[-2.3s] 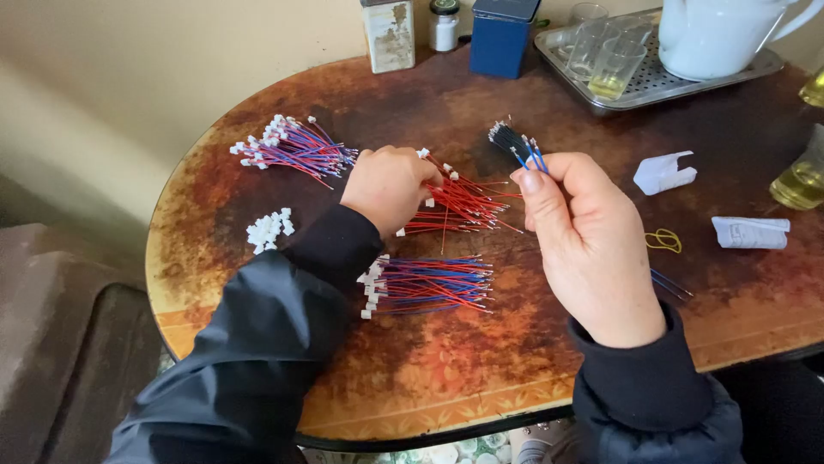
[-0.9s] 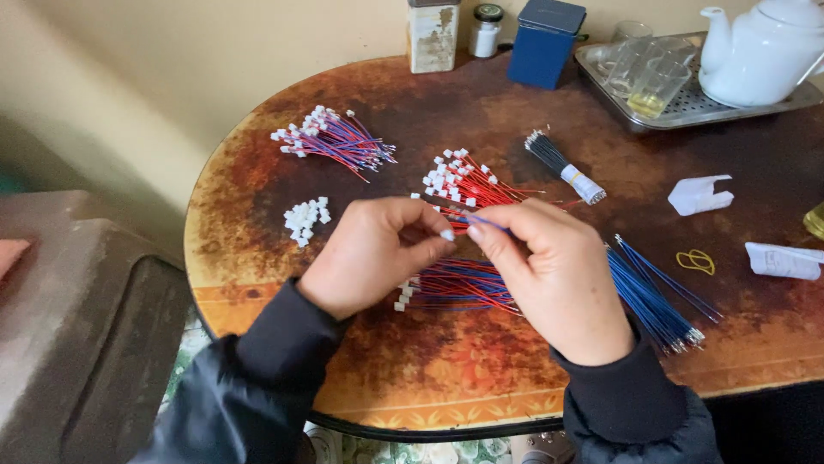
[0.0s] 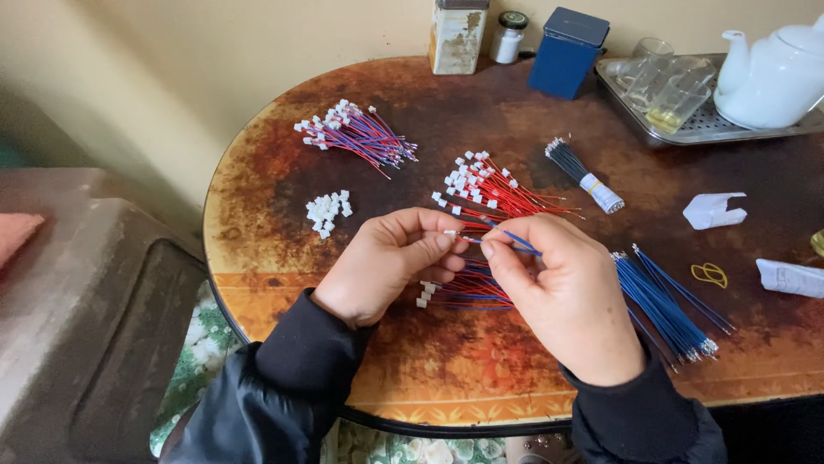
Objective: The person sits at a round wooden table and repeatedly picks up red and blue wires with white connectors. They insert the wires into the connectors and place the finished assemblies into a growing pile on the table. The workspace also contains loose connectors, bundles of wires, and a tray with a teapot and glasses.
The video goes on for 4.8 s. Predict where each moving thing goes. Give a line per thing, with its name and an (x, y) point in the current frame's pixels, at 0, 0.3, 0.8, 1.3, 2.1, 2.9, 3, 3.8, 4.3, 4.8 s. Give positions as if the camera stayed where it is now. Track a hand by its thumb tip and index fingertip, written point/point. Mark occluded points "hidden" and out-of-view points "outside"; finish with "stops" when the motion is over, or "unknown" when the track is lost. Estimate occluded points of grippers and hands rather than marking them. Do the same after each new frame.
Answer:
few blue wires: (512, 237) (503, 242) (507, 240) (492, 245) (583, 180) (558, 193) (547, 204) (527, 216) (529, 222) (518, 229)
red wire with white connector: hidden hidden hidden hidden hidden (481, 198) (482, 187) (437, 183) (472, 212) (476, 234)
left hand: (451, 239)/(458, 233) (449, 243)/(457, 240) (451, 245)/(458, 240) (456, 248)/(466, 246) (454, 221)/(454, 220) (457, 191)/(459, 193) (455, 182)/(458, 177) (411, 181)/(420, 183) (464, 210)/(465, 195) (456, 225)/(467, 238)
right hand: (494, 246)/(493, 241) (484, 251)/(484, 241) (487, 250)/(487, 242) (475, 248)/(481, 241) (586, 195)/(572, 198) (567, 207)/(557, 215) (553, 215)/(543, 214) (519, 221)/(513, 221) (514, 225)/(507, 221) (500, 234)/(496, 232)

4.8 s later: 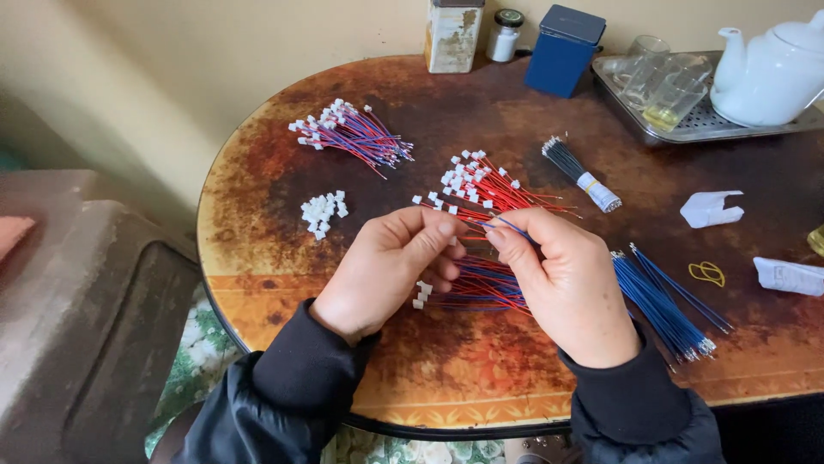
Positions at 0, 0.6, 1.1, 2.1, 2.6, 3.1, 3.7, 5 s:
few blue wires: (512, 228) (523, 231) (502, 238) (503, 238) (492, 242) (488, 243) (505, 228) (474, 244)
red wire with white connector: hidden hidden hidden hidden hidden hidden (429, 205) (461, 241)
left hand: (450, 224)/(462, 238) (456, 249)/(468, 235) (444, 231)/(466, 233) (445, 238)/(461, 233) (450, 237)/(463, 232) (450, 240)/(463, 235) (408, 223)/(401, 212) (450, 243)/(452, 233)
right hand: (495, 233)/(491, 231) (499, 236)/(502, 226) (484, 245)/(483, 240) (492, 245)/(498, 263) (481, 246)/(484, 252) (475, 245)/(474, 247) (504, 231)/(492, 228) (485, 247)/(483, 251)

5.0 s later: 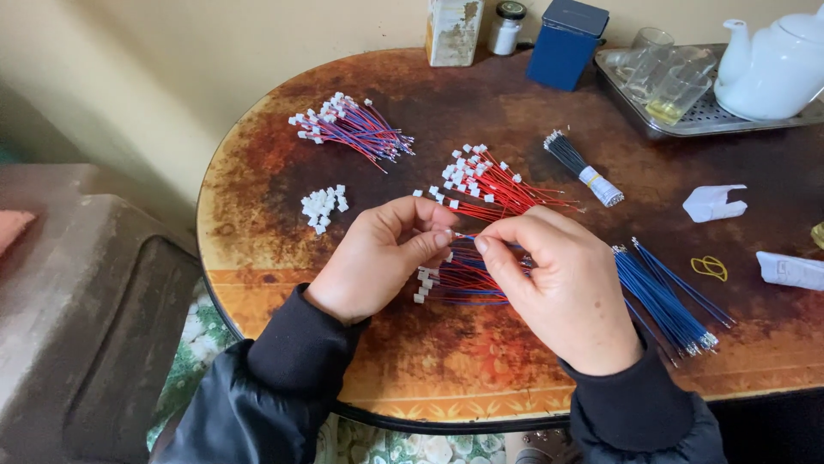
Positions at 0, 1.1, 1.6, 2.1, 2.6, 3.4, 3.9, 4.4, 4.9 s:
bundle of red and blue wires with connectors: (469, 278) (469, 278) (469, 278) (469, 278) (469, 278) (469, 278) (492, 289) (473, 285) (451, 217)
left hand: (450, 237)/(452, 227) (448, 244)/(449, 228) (449, 245)/(448, 230) (454, 248)/(455, 232) (428, 239)/(439, 234) (442, 248)/(447, 214) (436, 278)/(434, 272) (437, 274)/(422, 273) (432, 269)/(404, 143)
right hand: (485, 240)/(483, 244) (483, 249)/(486, 259) (483, 249)/(484, 259) (474, 248)/(476, 258) (481, 295)/(500, 288) (495, 251)/(498, 248) (530, 238)/(533, 235) (480, 291)/(481, 255) (504, 251)/(496, 245)

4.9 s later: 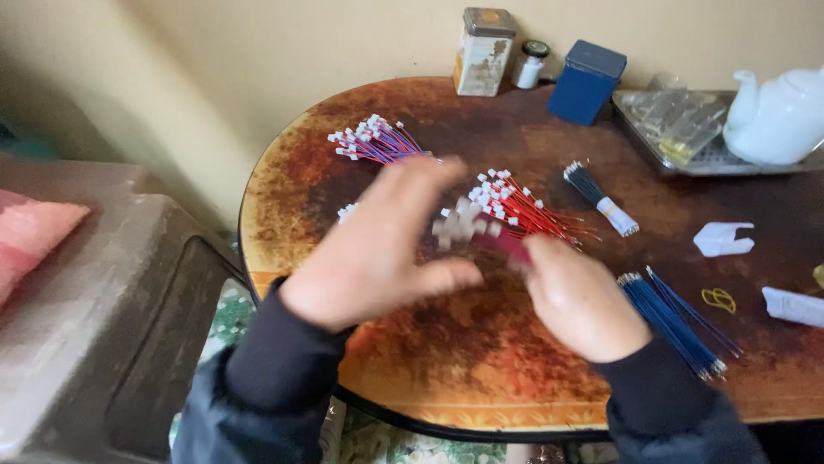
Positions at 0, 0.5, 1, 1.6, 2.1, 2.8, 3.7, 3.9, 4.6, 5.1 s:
bundle of red and blue wires with connectors: (489, 236) (402, 130) (394, 150) stops
handful of blue wires: hidden hidden hidden (670, 306) (671, 303) (720, 268) outside (677, 317) (638, 219) (642, 244)
left hand: (483, 281)/(463, 167) (209, 155)/(179, 115) (271, 166)/(257, 131) (470, 280)/(481, 241) (480, 296)/(492, 264) (494, 300)/(505, 267) (707, 384)/(681, 308) (621, 323)/(634, 265) (515, 233)/(536, 223) (509, 238)/(537, 214)
right hand: (535, 271)/(526, 265) (416, 148)/(432, 148) (463, 148)/(472, 132) (657, 313)/(679, 309) (670, 308)/(684, 325) (723, 281)/(715, 278) outside/(807, 316) (666, 307)/(649, 312) (625, 240)/(610, 231) (633, 258)/(616, 255)

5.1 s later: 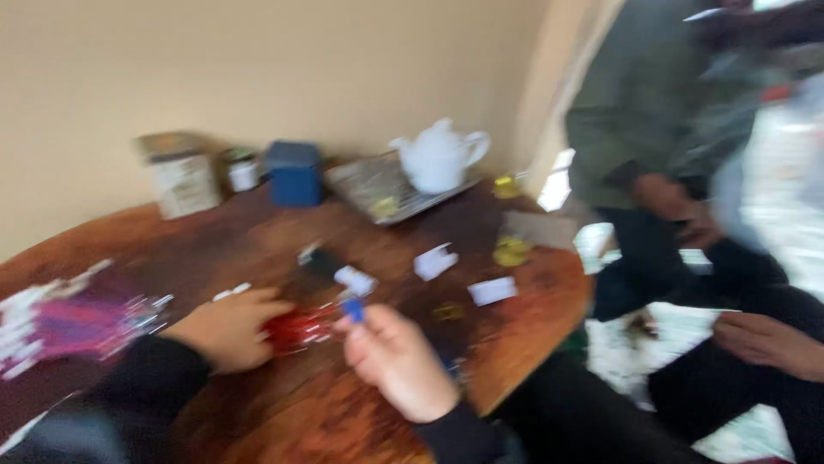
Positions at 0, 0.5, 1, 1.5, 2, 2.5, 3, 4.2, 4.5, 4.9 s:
handful of blue wires: (354, 313) (350, 308) (350, 314) (343, 317) (283, 357) (208, 373) (211, 376) (236, 395) stops
red wire with white connector: hidden hidden (280, 334) (282, 331) (232, 382) (173, 394) (184, 395) (178, 434) stops
left hand: (269, 346)/(291, 306) (261, 321)/(267, 312) (269, 340)/(264, 331) (257, 321)/(266, 313) (235, 385)/(239, 372) (171, 389)/(190, 389) (177, 392)/(194, 391) (171, 417)/(193, 403) stops
right hand: (352, 329)/(340, 331) (344, 321)/(327, 320) (347, 324)/(332, 326) (334, 330)/(323, 335) (271, 378)/(274, 389) (172, 402)/(185, 411) (179, 393)/(214, 420) (207, 417)/(212, 408) (207, 418)/(212, 414) (212, 415)/(216, 415)

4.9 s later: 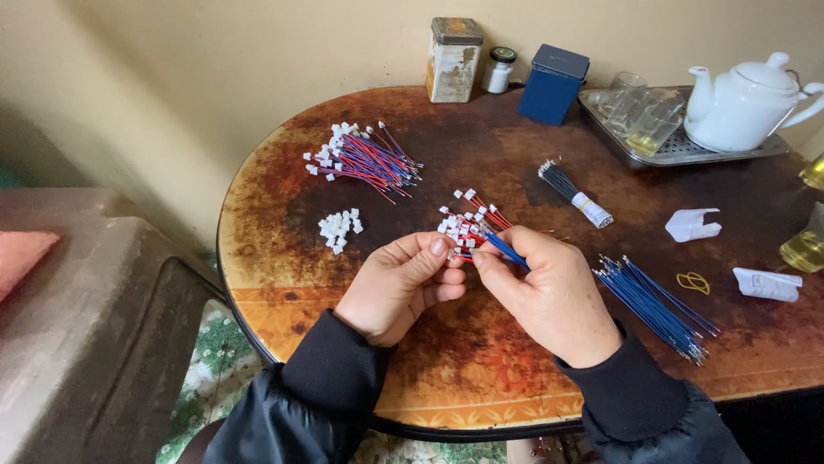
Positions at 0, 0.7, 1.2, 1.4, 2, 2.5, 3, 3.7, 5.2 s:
handful of blue wires: (505, 249) (496, 251) (485, 258) (527, 222) (548, 207) (552, 213) (528, 224) (514, 233) (488, 251)
red wire with white connector: (465, 258) (465, 258) (458, 260) (469, 288) (473, 303) stops
red wire with white connector: hidden hidden hidden hidden hidden hidden (485, 219) (469, 224) (456, 264)
left hand: (443, 247)/(454, 248) (445, 248)/(453, 250) (451, 248)/(455, 256) (441, 266)/(438, 268) (472, 230)/(479, 227) (475, 226)/(474, 223) (475, 232)/(473, 226) (450, 225)/(453, 218) (441, 255)/(441, 234)
right hand: (483, 257)/(481, 259) (484, 258)/(487, 257) (469, 255)/(469, 263) (517, 225)/(501, 243) (549, 214)/(539, 226) (555, 220)/(547, 239) (529, 228)/(525, 239) (513, 237)/(507, 247) (473, 259)/(477, 269)

